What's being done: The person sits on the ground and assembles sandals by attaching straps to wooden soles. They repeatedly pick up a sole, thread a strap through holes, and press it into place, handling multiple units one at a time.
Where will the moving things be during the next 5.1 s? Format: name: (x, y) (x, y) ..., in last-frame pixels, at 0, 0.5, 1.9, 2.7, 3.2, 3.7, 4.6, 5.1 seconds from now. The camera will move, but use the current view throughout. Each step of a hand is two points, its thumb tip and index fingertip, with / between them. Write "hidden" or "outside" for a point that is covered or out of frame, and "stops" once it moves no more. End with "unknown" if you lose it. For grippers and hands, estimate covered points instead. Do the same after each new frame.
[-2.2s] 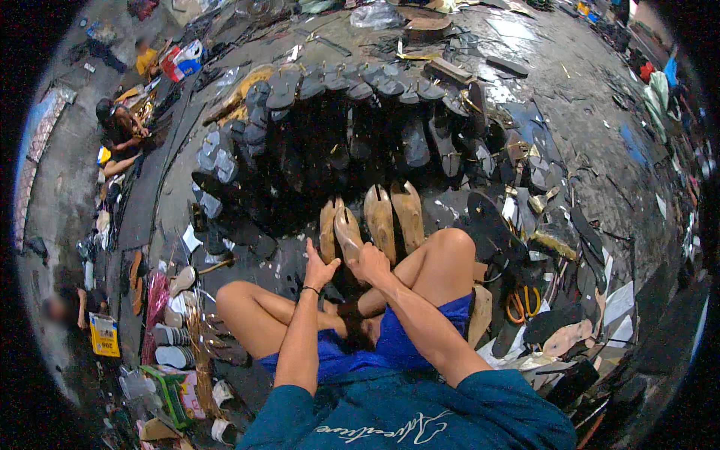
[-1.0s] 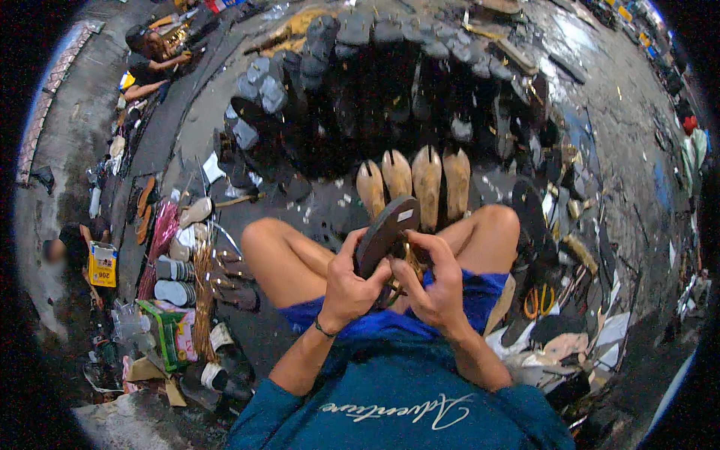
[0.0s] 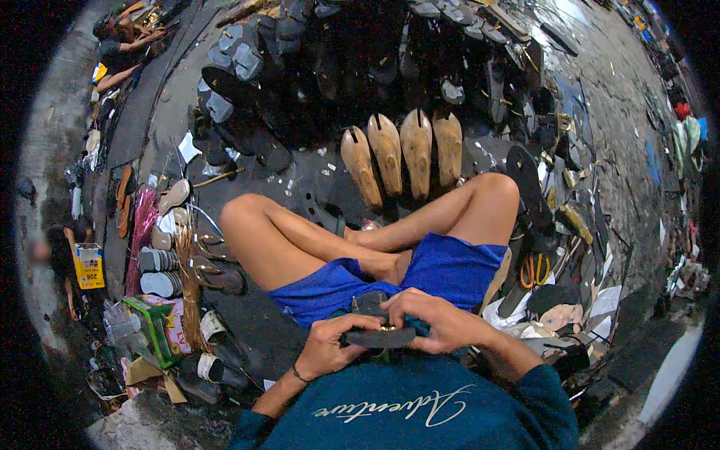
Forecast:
wooden shoe last: (416, 152) (417, 153) (332, 210) (359, 270) (431, 293) (433, 301) (341, 258) (388, 224)
brown sandal with gold straps: (378, 330) (345, 259) (324, 221) (369, 254) (403, 278) (392, 276) (321, 242) (287, 178)
left hand: (373, 343)/(375, 323) (358, 271)/(363, 244) (334, 222)/(332, 202) (345, 403)/(317, 270) (372, 298)/(374, 300) (362, 340)/(379, 343) (323, 314)/(310, 273) (256, 161)/(297, 141)
right hand: (404, 341)/(399, 320) (422, 170)/(426, 160) (361, 296)/(377, 229) (371, 327)/(362, 321) (475, 323)/(417, 264) (466, 352)/(418, 304) (342, 310)/(373, 241) (408, 249)/(412, 217)

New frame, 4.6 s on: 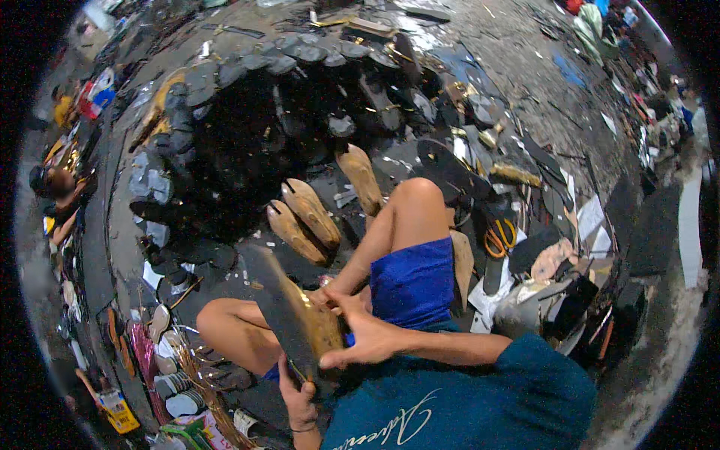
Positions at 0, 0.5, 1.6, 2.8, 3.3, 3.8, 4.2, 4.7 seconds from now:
wooden shoe last: (306, 321) (333, 272) (341, 192) stops
brown sandal with gold straps: (281, 315) (214, 284) (237, 392) hidden hidden (245, 404) stops
brown sandal with gold straps: hidden hidden hidden (457, 97) (381, 142) (299, 306) (338, 367) (353, 376)
left hand: (311, 373)/(289, 343) (200, 272)/(225, 240) (246, 400)/(244, 399) (178, 329)/(159, 321) (322, 227)/(288, 199) (313, 318)/(291, 302) (337, 374)/(322, 351) (358, 390)/(349, 373)
right hand: (325, 363)/(324, 295) (351, 290)/(347, 259) (461, 258)/(472, 241) (451, 117)/(452, 108) (435, 188)/(446, 174) (319, 309)/(318, 296) (356, 353)/(340, 328) (389, 371)/(363, 362)

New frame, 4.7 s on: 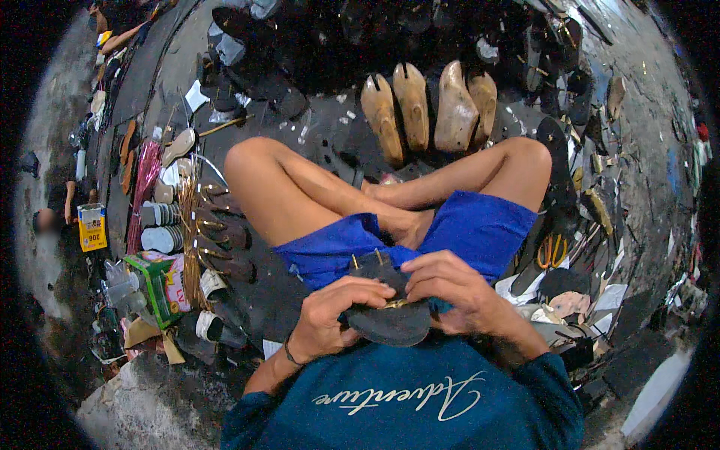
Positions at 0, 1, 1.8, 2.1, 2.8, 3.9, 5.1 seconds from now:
wooden shoe last: (454, 108) (418, 188) (335, 158) (344, 175) (355, 256) (430, 266) (366, 171)
brown sandal with gold straps: (385, 304) (323, 174) (323, 165) (335, 182) (379, 224) (387, 243) (328, 167)
left hand: (379, 323)/(382, 298) (316, 167)/(334, 155) (329, 184)/(327, 160) (347, 191)/(337, 161) (301, 362)/(341, 242) (368, 286)/(386, 286) (316, 202)/(334, 164)
right hand: (421, 317)/(410, 295) (463, 223)/(448, 197) (361, 230)/(378, 179) (373, 263)/(391, 192) (402, 274)/(376, 272) (456, 296)/(420, 268) (381, 237)/(405, 168)

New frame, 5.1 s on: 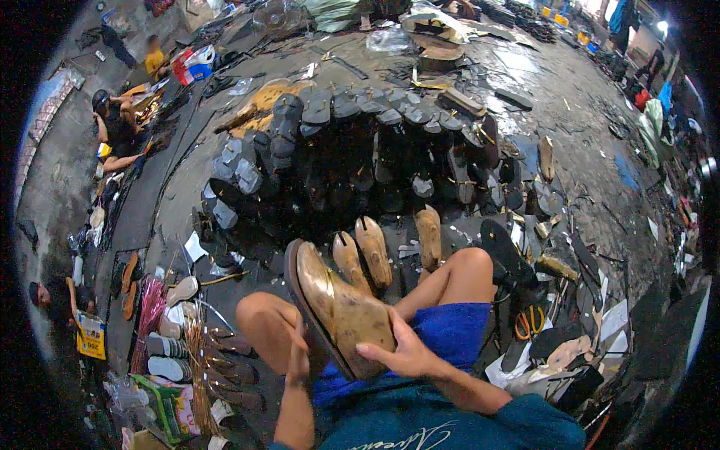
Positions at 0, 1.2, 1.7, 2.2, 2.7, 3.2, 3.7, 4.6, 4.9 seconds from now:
wooden shoe last: (374, 251) (374, 251) (374, 251) (374, 251) (374, 251) (371, 245) (341, 348) (337, 318) (322, 321)
wooden shoe last: (343, 312) (399, 250) stops
brown sandal with gold straps: (315, 313) (246, 366) stops
brown sandal with gold straps: hidden hidden (354, 158) (356, 362) (361, 387) (349, 349) (309, 316) (340, 320) (326, 312)
left hand: (310, 337)/(319, 310) (221, 377)/(212, 374) (250, 328)/(229, 315) (349, 371)/(342, 336) (360, 403)/(356, 384) (356, 365)/(355, 341) (291, 327)/(330, 308) (336, 351)/(338, 307) (304, 343)/(322, 317)
right hand: (359, 353)/(369, 304) (354, 159)/(353, 145) (393, 197)/(406, 178) (385, 369)/(375, 334) (395, 398)/(374, 382) (371, 263)/(383, 248) (369, 379)/(372, 347) (345, 351)/(347, 305) (361, 375)/(364, 320)

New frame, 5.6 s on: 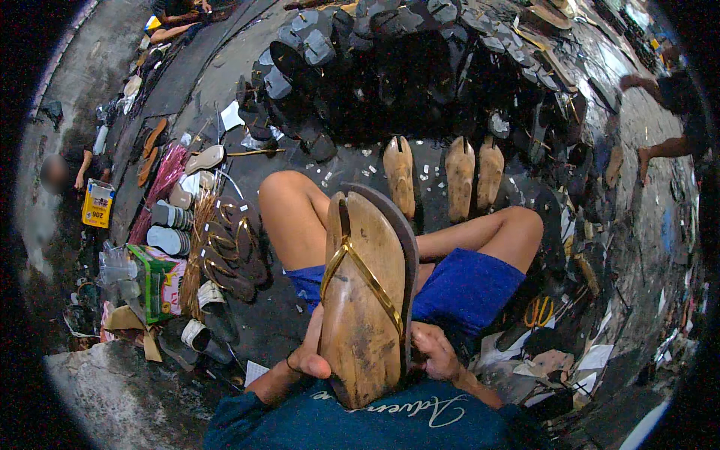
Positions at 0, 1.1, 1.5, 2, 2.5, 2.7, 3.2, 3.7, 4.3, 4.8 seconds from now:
wooden shoe last: (362, 298) (453, 320) (454, 319) (420, 259) (386, 203) (395, 222) (431, 165) stops
brown sandal with gold straps: (388, 276) (427, 299) (432, 291) (402, 254) (360, 199) (357, 185) (387, 232) (222, 261) (232, 271) (243, 283)
brown sandal with gold straps: (498, 118) (498, 118) (498, 118) (498, 118) (498, 118) (498, 118) (498, 118) (501, 121) (383, 199) (368, 304)
left hand: (320, 372)/(358, 284) (410, 318)/(400, 331) (393, 336)/(395, 344) (375, 296)/(369, 263) (335, 182)/(389, 169) (314, 152)/(373, 145) (370, 196)/(393, 195) (225, 264)/(210, 264) (375, 201)/(358, 163) (356, 329)/(365, 291)
right hand: (412, 340)/(389, 330) (484, 340)/(448, 293) (469, 358)/(416, 321) (378, 290)/(407, 250) (397, 265)/(422, 222) (418, 272)/(436, 232) (393, 186)/(394, 165) (475, 146)/(486, 133) (420, 282)/(427, 255) (395, 331)/(385, 294)

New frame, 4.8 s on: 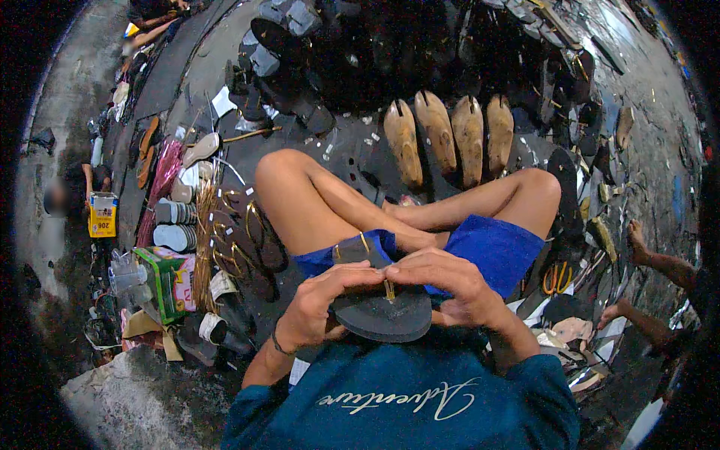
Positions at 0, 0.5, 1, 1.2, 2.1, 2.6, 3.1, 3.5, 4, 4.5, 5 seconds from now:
wooden shoe last: (468, 139) (468, 139) (467, 131) (462, 138) (349, 204) (373, 180) (396, 263) (410, 246) (442, 225) (470, 292) (476, 279)
brown sandal with gold straps: (376, 292) (370, 288) (349, 262) (370, 242) (329, 210) (362, 191) (409, 248) (416, 227) (421, 212) (446, 268) (464, 247)
left hand: (368, 314)/(375, 272) (375, 319)/(375, 285) (332, 241)/(330, 223) (375, 252)/(383, 229) (323, 208)/(353, 192) (369, 190)/(373, 168) (342, 369)/(376, 238) (397, 398)/(355, 222) (435, 292)/(383, 198) (412, 300)/(418, 309) (411, 293)/(419, 283)
right hand: (410, 313)/(396, 274) (412, 306)/(400, 280) (456, 155)/(473, 137) (464, 150)/(476, 141) (368, 257)/(389, 211) (388, 269)/(413, 199) (430, 291)/(402, 282) (415, 283)/(401, 270) (454, 312)/(424, 222) (508, 308)/(466, 269) (492, 320)/(466, 247)

